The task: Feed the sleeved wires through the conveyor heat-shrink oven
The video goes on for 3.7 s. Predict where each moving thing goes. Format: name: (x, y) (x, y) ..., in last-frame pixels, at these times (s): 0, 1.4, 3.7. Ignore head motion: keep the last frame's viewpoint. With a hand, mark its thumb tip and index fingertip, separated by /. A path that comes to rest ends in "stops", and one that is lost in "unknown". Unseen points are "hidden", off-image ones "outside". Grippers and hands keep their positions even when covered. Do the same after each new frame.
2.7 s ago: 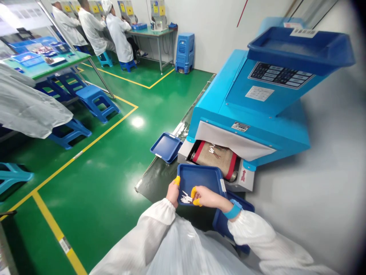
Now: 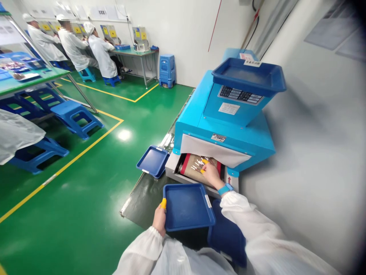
blue plastic tray: (188, 206) (185, 209) (151, 204)
right hand: (204, 170)/(203, 170) (214, 159)/(216, 153) unknown

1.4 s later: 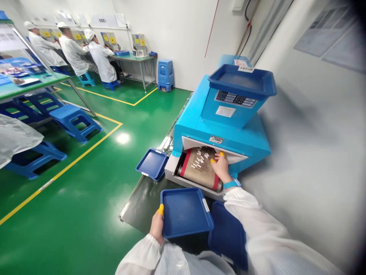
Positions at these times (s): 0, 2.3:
blue plastic tray: (185, 212) (150, 207)

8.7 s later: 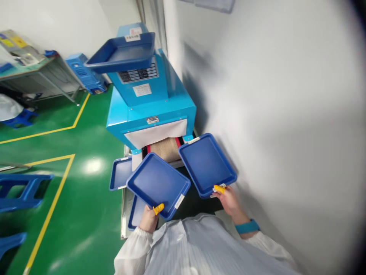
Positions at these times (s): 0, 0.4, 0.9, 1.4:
blue plastic tray: (207, 164) (203, 163) (185, 173) (165, 195)
left hand: (165, 204)/(162, 194) (168, 205)/(166, 194) (171, 206)/(168, 195) (170, 212)/(166, 207)
right hand: (217, 187)/(219, 186) (213, 187)/(216, 185) (198, 193)/(200, 191) (180, 209)/(182, 212)

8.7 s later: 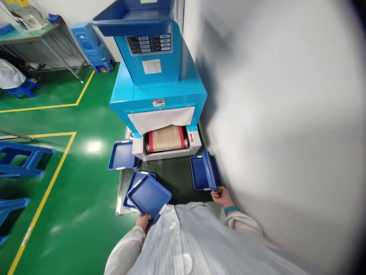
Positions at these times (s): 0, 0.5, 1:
blue plastic tray: (212, 171) (223, 178) (206, 172)
right hand: (215, 188)/(218, 189) (218, 196)/(218, 193) (208, 186)/(210, 187)

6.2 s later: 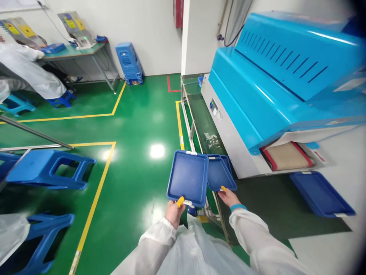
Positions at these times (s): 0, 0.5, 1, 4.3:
blue plastic tray: (188, 178) (204, 178) (192, 186) (206, 166)
blue plastic tray: (225, 163) (225, 163) (225, 163) (231, 153)
left hand: (185, 199)/(180, 198) (189, 176)/(186, 177) (177, 178)/(177, 176) (183, 158)/(188, 161)
right hand: (222, 187)/(223, 187) (228, 188)/(229, 187) (212, 188)/(211, 187) (232, 164)/(232, 163)

